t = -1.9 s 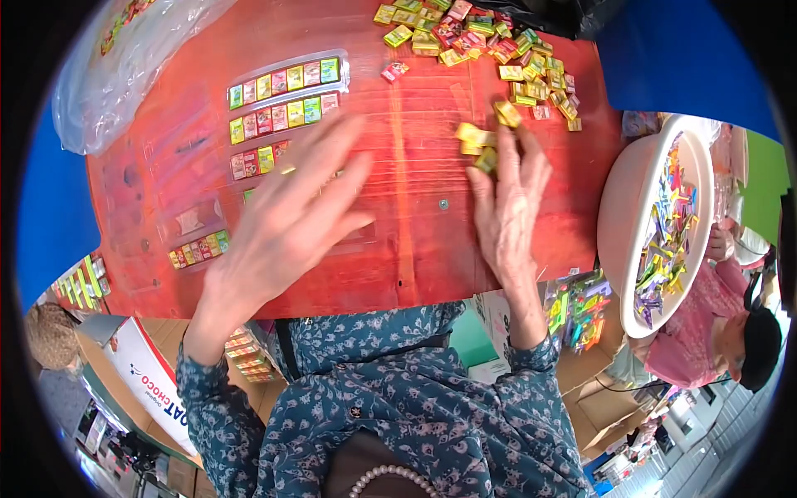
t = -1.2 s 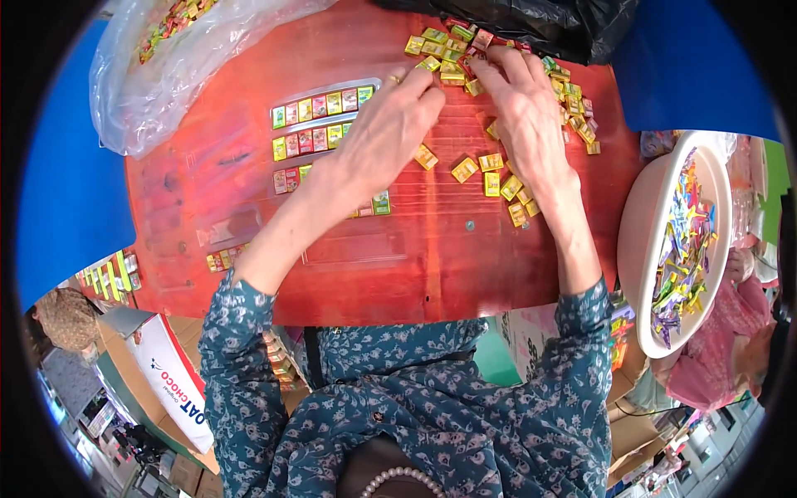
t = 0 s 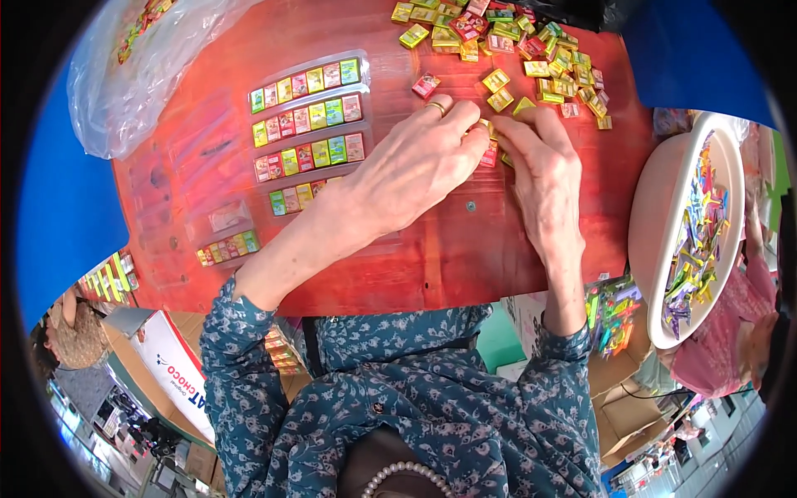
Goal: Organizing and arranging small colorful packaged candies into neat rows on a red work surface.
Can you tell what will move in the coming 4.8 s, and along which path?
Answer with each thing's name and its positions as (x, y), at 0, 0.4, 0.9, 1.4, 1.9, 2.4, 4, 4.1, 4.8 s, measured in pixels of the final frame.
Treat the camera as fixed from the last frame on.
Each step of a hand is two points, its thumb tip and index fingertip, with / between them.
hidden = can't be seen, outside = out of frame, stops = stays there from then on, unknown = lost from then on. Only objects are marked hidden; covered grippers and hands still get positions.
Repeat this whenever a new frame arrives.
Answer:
left hand: (457, 171)/(482, 136) (472, 166)/(478, 153) (467, 176)/(481, 133) (463, 167)/(482, 132) (475, 169)/(488, 145) (472, 163)/(475, 150) (473, 162)/(482, 137) stops
right hand: (514, 143)/(503, 119) (511, 154)/(517, 142) (519, 183)/(529, 162) (519, 177)/(534, 157) (516, 173)/(530, 148) (553, 106)/(553, 89) (507, 166)/(522, 153) (509, 168)/(523, 153) (515, 175)/(514, 140)

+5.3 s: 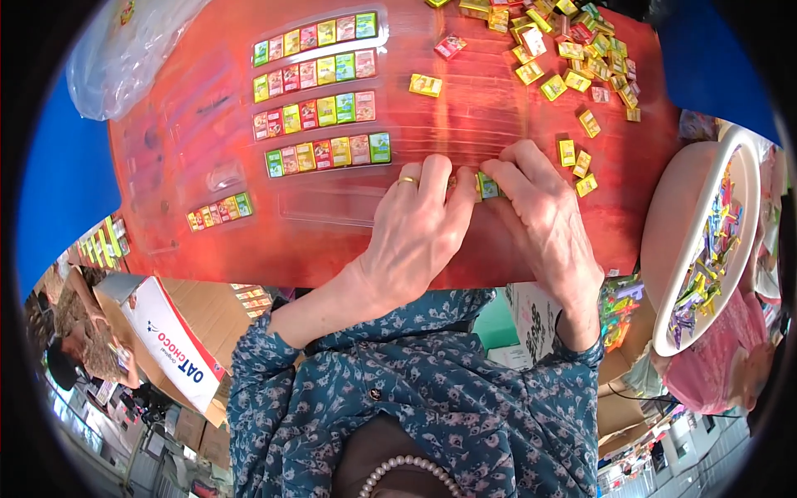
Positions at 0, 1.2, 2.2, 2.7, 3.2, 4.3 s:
yellow candy box: (476, 188) (493, 176) (505, 158) stops
green and blue candy box: (488, 186) (512, 173) (524, 160) stops
left hand: (452, 205)/(463, 174) (454, 188)/(469, 160) (388, 223)/(383, 198) (337, 234)/(337, 213) (333, 179)/(351, 147) (521, 52)/(528, 42)
right hand: (504, 195)/(494, 175) (519, 194)/(516, 155) (519, 185)/(529, 137) (481, 173)/(484, 128) (516, 139)/(518, 99) (554, 127)/(558, 98)

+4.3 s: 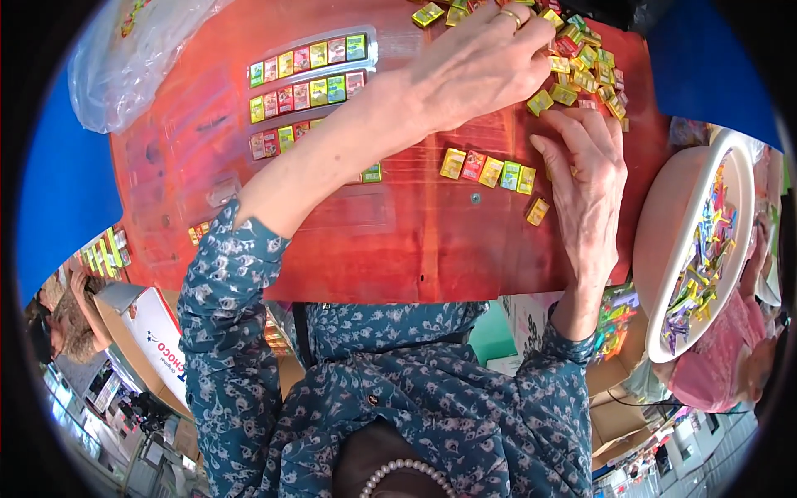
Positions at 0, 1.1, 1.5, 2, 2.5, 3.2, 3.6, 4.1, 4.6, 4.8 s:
left hand: (508, 69)/(515, 59) (440, 181)/(471, 137) (451, 181)/(476, 141) (448, 177)/(472, 139) (453, 184)/(478, 143) (455, 181)/(478, 150) (452, 182)/(474, 138) (447, 180)/(467, 133) (445, 180)/(469, 134) (447, 176)/(460, 141)
right hand: (542, 142)/(546, 114) (524, 206)/(530, 165) (517, 201)/(528, 163) (526, 205)/(537, 168) (529, 201)/(542, 172) (543, 197)/(555, 163) (563, 172)/(571, 152) (576, 171)/(587, 153) (518, 204)/(532, 159) (525, 206)/(534, 164)

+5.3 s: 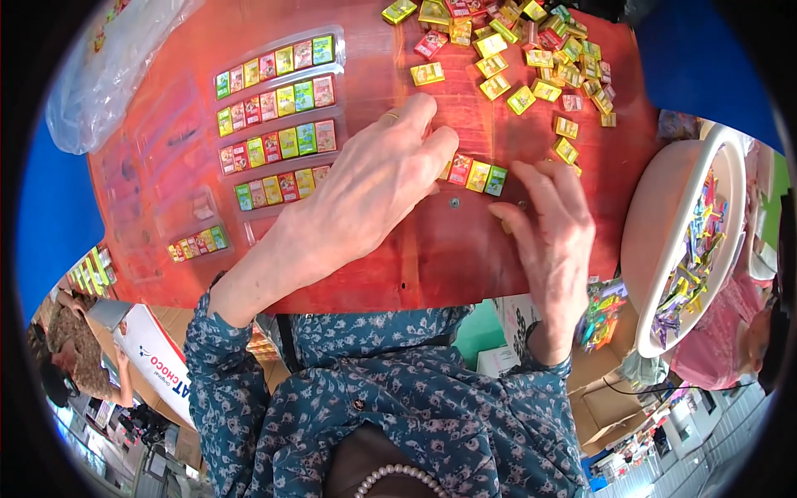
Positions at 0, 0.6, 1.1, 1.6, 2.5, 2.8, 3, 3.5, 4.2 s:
red candy box: (460, 171) (460, 171) (460, 171) (467, 168) (459, 139) stops
yellow candy box: (478, 176) (478, 176) (478, 176) (484, 166) (479, 140) stops
green and blue candy box: (496, 181) (496, 181) (496, 181) (499, 171) (498, 145) stops
pink candy box: hidden hidden (516, 182) (516, 186) (516, 156) stops
yellow-green candy box: (529, 179) (548, 175) hidden hidden hidden hidden hidden hidden hidden
left hand: (423, 184)/(444, 137) (436, 181)/(437, 152) (430, 179)/(446, 141) (442, 186)/(460, 146) (443, 158)/(441, 130) (441, 156)/(443, 124) (444, 155)/(436, 131) (425, 163)/(442, 111) (429, 164)/(440, 114)
right hand: (503, 208)/(520, 167) (569, 107)/(580, 96) (515, 200)/(517, 156) (485, 194)/(498, 152) (518, 169)/(544, 129) (566, 60)/(575, 34) (548, 34)/(555, 6) (558, 47)/(563, 19) (554, 57)/(561, 28)

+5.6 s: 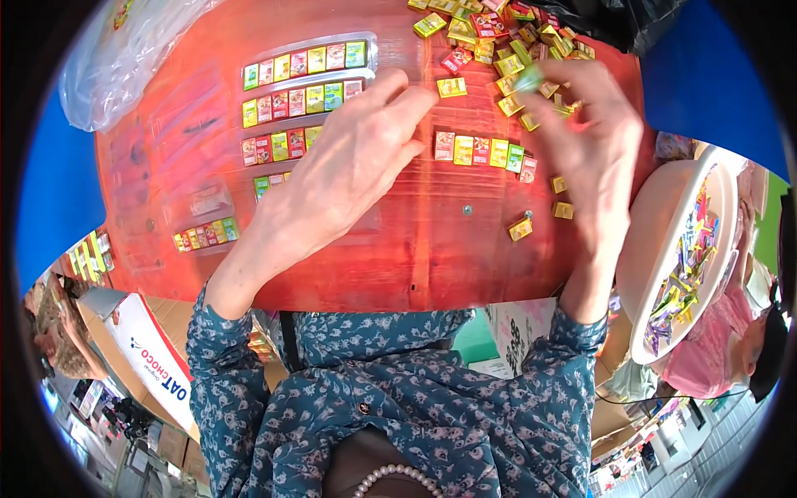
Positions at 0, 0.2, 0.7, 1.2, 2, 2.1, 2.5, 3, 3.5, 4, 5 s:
red candy box: (481, 151) (481, 151) (481, 151) (487, 153) (369, 196) (356, 201) (312, 221) stops
yellow candy box: (498, 153) (498, 153) (498, 153) (504, 155) (380, 198) (366, 204) (316, 226) stops
green and blue candy box: (514, 158) (514, 158) (514, 158) (519, 159) hidden hidden hidden (349, 215) stops
yellow candy box: (463, 149) (463, 149) (463, 149) (468, 153) (360, 198) (348, 204) (303, 226) (293, 222) stops
pink candy box: (528, 169) (528, 168) (529, 165) (531, 166) hidden hidden hidden (363, 218) (359, 215) hidden hidden
pink candy box: (445, 146) (446, 146) (450, 147) hidden hidden hidden hidden (271, 226) stops
green candy box: (528, 81) (441, 137) hidden hidden hidden hidden hidden (276, 222) (281, 226) (267, 225) hidden
left hand: (413, 144)/(427, 103) (410, 156)/(426, 112) (418, 163)/(440, 122) (443, 156)/(448, 143) (436, 197)/(428, 184) (391, 222)/(387, 200) (295, 236)/(295, 204) (280, 239)/(271, 206) (280, 240)/(272, 218) (269, 241)/(256, 221) (353, 246)/(353, 220)
right hand: (530, 98)/(539, 69) (460, 152)/(449, 118) (532, 186)/(536, 142) (509, 178)/(517, 131) (481, 195)/(486, 151) (447, 215)/(444, 172) (341, 231)/(328, 195) (359, 232)/(348, 189) (376, 215)/(357, 192) (373, 220)/(358, 198) (420, 218)/(415, 202)

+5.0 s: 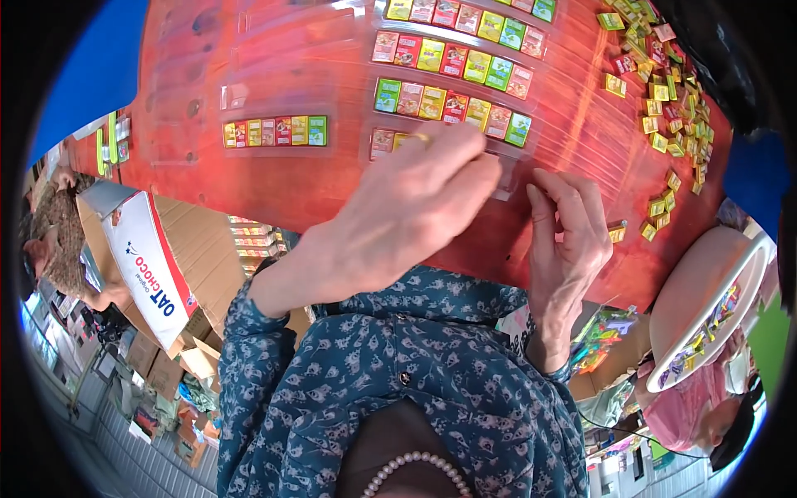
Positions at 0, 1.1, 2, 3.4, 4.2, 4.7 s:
green candy box: hidden (501, 187) (490, 221) (380, 140) (378, 130) (378, 130)
left hand: (463, 196)/(485, 169) (473, 207)/(485, 168) (396, 183)/(379, 148) (426, 223)/(425, 147) (444, 214)/(447, 163) (561, 200)/(600, 146)
right hand: (535, 190)/(540, 174) (521, 190)/(536, 186) (504, 219)/(513, 192) (503, 213)/(519, 192) (595, 222)/(615, 209) (646, 201)/(671, 193)

